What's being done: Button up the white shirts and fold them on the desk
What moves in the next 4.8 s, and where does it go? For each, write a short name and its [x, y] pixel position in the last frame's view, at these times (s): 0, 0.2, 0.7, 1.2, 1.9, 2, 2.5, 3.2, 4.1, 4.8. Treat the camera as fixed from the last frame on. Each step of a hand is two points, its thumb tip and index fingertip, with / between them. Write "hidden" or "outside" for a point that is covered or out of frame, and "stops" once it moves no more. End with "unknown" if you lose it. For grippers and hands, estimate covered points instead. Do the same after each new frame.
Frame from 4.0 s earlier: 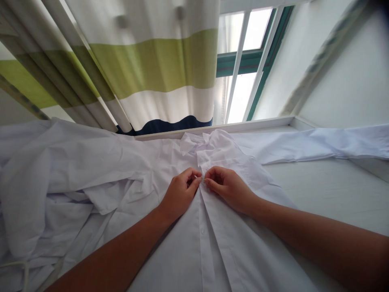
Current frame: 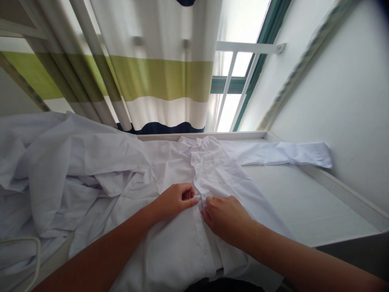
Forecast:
white button-up shirt: [201, 204] [201, 205] [200, 203] [199, 201] [201, 196] [200, 196] [202, 200] stops
left hand: [199, 201]/[190, 201] [198, 199]/[192, 200] [198, 199]/[192, 200] [198, 194]/[191, 195] [200, 195]/[191, 198] [199, 194]/[191, 196] [199, 196]/[195, 197] [199, 194]/[197, 199] [199, 191]/[194, 194] [199, 193]/[194, 197]
right hand: [205, 208]/[210, 212] [211, 206]/[213, 211] [208, 205]/[213, 212] [199, 186]/[204, 196] [200, 181]/[208, 194] [200, 182]/[208, 195] [199, 184]/[207, 196] [200, 184]/[205, 197] stops

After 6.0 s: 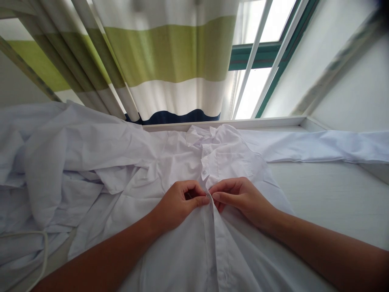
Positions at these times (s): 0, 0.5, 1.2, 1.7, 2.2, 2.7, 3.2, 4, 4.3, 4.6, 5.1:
right hand: [212, 196]/[210, 198] [211, 200]/[208, 199] [212, 201]/[207, 201] [213, 199]/[213, 198] [216, 199]/[214, 197] [215, 199]/[215, 195] [213, 199]/[215, 194] [213, 199]/[218, 197] [211, 199]/[213, 193] [212, 200]/[216, 193] [211, 198]/[213, 195]

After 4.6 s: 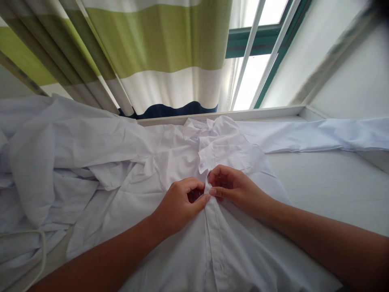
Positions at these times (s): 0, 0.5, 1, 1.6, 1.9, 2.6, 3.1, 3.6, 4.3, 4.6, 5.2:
left hand: [209, 195]/[206, 201] [206, 196]/[203, 202] [207, 195]/[209, 200] [210, 197]/[213, 204] [208, 195]/[211, 202] [207, 193]/[209, 202] [210, 196]/[212, 202] [208, 197]/[208, 203] [209, 193]/[208, 197] stops
right hand: [209, 192]/[213, 185] [208, 191]/[210, 188] [208, 192]/[210, 189] [210, 192]/[211, 192] [210, 194]/[210, 190] [210, 195]/[211, 190] [211, 194]/[213, 190] stops

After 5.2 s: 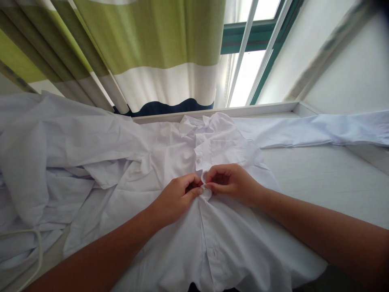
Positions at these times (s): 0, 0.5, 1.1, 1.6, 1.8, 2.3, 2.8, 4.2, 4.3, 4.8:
white button-up shirt: [205, 200] [204, 199] [204, 199] [205, 195] [202, 196] [202, 216] [210, 244] [220, 283] [220, 279] [218, 269]
left hand: [203, 189]/[203, 193] [205, 191]/[202, 194] [203, 189]/[202, 193] [201, 192]/[200, 187] [203, 237]/[195, 242] outside/[187, 283] outside outside outside outside
right hand: [205, 189]/[209, 188] [206, 191]/[208, 188] [207, 187]/[208, 186] [205, 183]/[206, 182] [205, 188]/[205, 185] [221, 213]/[214, 207] outside outside outside outside

